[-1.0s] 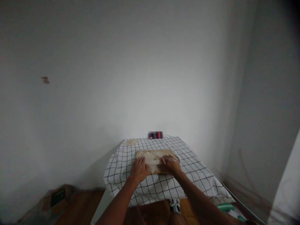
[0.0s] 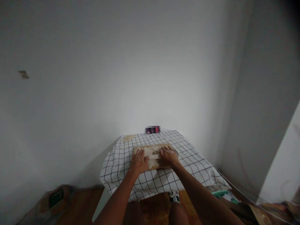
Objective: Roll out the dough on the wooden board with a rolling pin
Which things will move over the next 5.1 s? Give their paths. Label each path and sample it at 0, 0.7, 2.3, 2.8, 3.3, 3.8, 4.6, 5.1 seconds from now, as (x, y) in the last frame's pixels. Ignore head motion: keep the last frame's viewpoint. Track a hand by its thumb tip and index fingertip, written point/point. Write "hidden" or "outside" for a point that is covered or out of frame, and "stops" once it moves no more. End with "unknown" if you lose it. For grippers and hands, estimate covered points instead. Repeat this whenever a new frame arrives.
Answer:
wooden rolling pin: (154, 157) (153, 148) (153, 166) (154, 165) (154, 154) (153, 148) (152, 148) (153, 151)
left hand: (147, 157)/(145, 151) (149, 139)/(147, 140) (148, 166)/(147, 156) (149, 164)/(147, 156) (150, 151)/(148, 147) (151, 139)/(149, 140) (151, 138)/(148, 139) (150, 146)/(147, 144)

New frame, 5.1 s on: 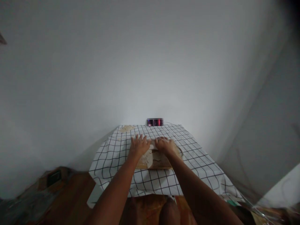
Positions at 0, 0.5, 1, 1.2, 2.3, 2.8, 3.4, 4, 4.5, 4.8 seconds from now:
wooden rolling pin: (152, 146) (150, 155) (150, 166) (150, 164) (150, 142) (150, 141) (150, 144) (150, 150) (149, 163) (149, 163)
left hand: (150, 141)/(147, 137) (149, 160)/(146, 149) (151, 177)/(145, 158) (150, 170)/(144, 155) (150, 132)/(146, 130) (149, 129)/(146, 128) (149, 137)/(147, 135) (149, 154)/(145, 144) (149, 170)/(146, 156) (150, 170)/(145, 156)
right hand: (158, 142)/(157, 143) (157, 154)/(157, 148) (154, 169)/(157, 155) (154, 165)/(156, 153) (151, 131)/(154, 128) (152, 128)/(153, 126) (153, 137)/(154, 135) (154, 153)/(155, 145) (152, 169)/(156, 154) (151, 169)/(156, 155)

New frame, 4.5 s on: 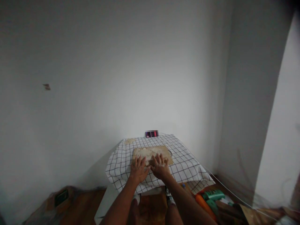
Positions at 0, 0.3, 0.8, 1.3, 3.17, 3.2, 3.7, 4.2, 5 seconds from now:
wooden rolling pin: (149, 162) (149, 163) (148, 154) (148, 151) (147, 162) (147, 162) (148, 164) (149, 155) (150, 149)
left hand: (149, 167)/(146, 158) (149, 167)/(145, 158) (148, 157)/(145, 151) (147, 145)/(144, 143) (146, 163)/(143, 155) (146, 164)/(143, 156) (145, 166)/(143, 158) (146, 156)/(144, 151) (148, 141)/(146, 140)
right hand: (151, 166)/(153, 156) (150, 166)/(153, 157) (150, 155)/(151, 150) (148, 146)/(150, 142) (150, 160)/(150, 154) (150, 161)/(150, 155) (151, 164)/(150, 158) (151, 155)/(151, 151) (150, 140)/(152, 138)

